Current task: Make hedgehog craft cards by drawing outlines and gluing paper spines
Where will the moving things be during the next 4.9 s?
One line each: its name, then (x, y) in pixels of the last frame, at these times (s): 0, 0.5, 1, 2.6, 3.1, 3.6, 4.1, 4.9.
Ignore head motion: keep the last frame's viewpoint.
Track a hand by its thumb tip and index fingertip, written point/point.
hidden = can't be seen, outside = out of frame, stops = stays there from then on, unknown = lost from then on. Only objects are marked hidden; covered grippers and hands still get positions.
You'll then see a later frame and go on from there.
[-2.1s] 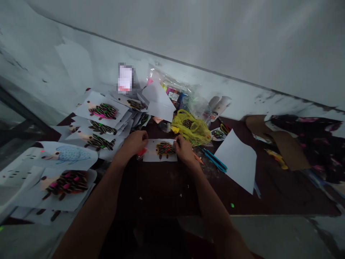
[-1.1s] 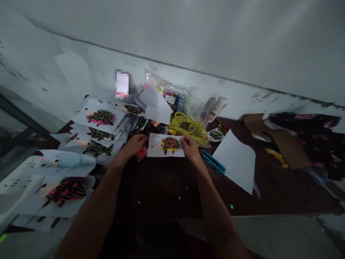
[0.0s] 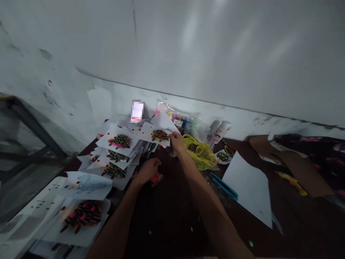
hedgehog card with yellow spines: (156, 135) (148, 130) stops
small red container: (156, 178) (156, 178) (156, 177) (162, 166) (170, 156) (162, 150) stops
small white paper card: hidden hidden hidden hidden hidden (167, 131) (176, 140) (162, 180)
left hand: (157, 162)/(161, 165) (157, 162)/(162, 166) (157, 163)/(162, 166) (164, 159)/(163, 155) (159, 157)/(160, 156) (167, 165)/(169, 161) (164, 157)/(166, 156) (156, 167)/(156, 167)
right hand: (168, 135)/(167, 135) (160, 131)/(158, 131) (162, 135)/(158, 135) unknown

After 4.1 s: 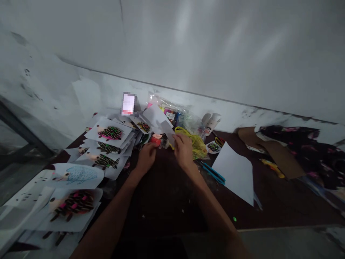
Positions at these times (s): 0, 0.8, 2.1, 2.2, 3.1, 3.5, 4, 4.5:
small white paper card: (168, 131) (155, 170) (164, 166) (164, 166) (162, 164) (154, 184) (161, 167) (162, 171)
orange marker: (195, 169) (195, 169) (189, 159) (189, 159) (181, 161) (178, 163) (183, 159) (180, 161)
left hand: (157, 148)/(159, 147) (149, 158)/(149, 158) (152, 156)/(151, 158) (152, 154)/(151, 157) (154, 156)/(151, 152) (161, 165)/(161, 162) (153, 161)/(157, 159) (150, 164)/(156, 156)
right hand: (174, 142)/(169, 136) (166, 167)/(164, 160) (189, 158)/(189, 161) (187, 157)/(187, 162) (174, 157)/(177, 164) (167, 166)/(168, 165) (174, 162)/(177, 162) (176, 165)/(178, 164)

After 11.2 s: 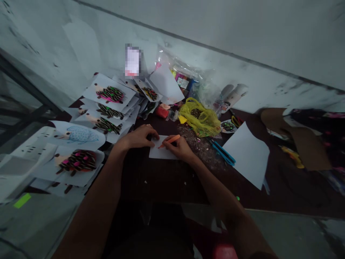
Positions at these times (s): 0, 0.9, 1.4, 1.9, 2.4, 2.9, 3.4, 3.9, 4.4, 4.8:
orange marker: (170, 142) (172, 141) stops
left hand: (153, 144)/(157, 140) (153, 144)/(157, 140) (155, 147)/(158, 140) (155, 149)/(157, 140) (154, 149)/(157, 140) (155, 148)/(158, 139) (156, 149)/(159, 139) stops
right hand: (163, 142)/(161, 145) (166, 142)/(164, 145) (166, 142)/(165, 146) (167, 142)/(165, 146) (168, 142)/(166, 145) (170, 141)/(168, 144) (170, 140)/(169, 144) (170, 140)/(169, 143) (167, 141)/(167, 144) (167, 142)/(166, 145)

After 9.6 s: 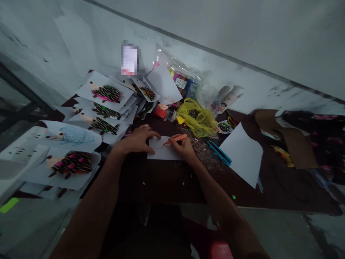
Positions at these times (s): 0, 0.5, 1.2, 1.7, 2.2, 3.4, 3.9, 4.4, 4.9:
orange marker: (176, 140) (177, 138) (177, 139) (178, 140) (178, 139) (181, 139) (183, 139) (185, 141) (187, 141)
left hand: (154, 152)/(160, 139) (155, 152)/(160, 139) (154, 133)/(158, 133) (163, 138)/(165, 139) (162, 145)/(165, 140) (158, 150)/(167, 140) stops
right hand: (170, 138)/(169, 141) (171, 138)/(169, 141) (170, 138)/(169, 142) (171, 139)/(169, 141) (172, 138)/(170, 140) (174, 139)/(173, 140) (176, 139)/(175, 141) (179, 139)/(177, 142) (181, 140)/(179, 143)

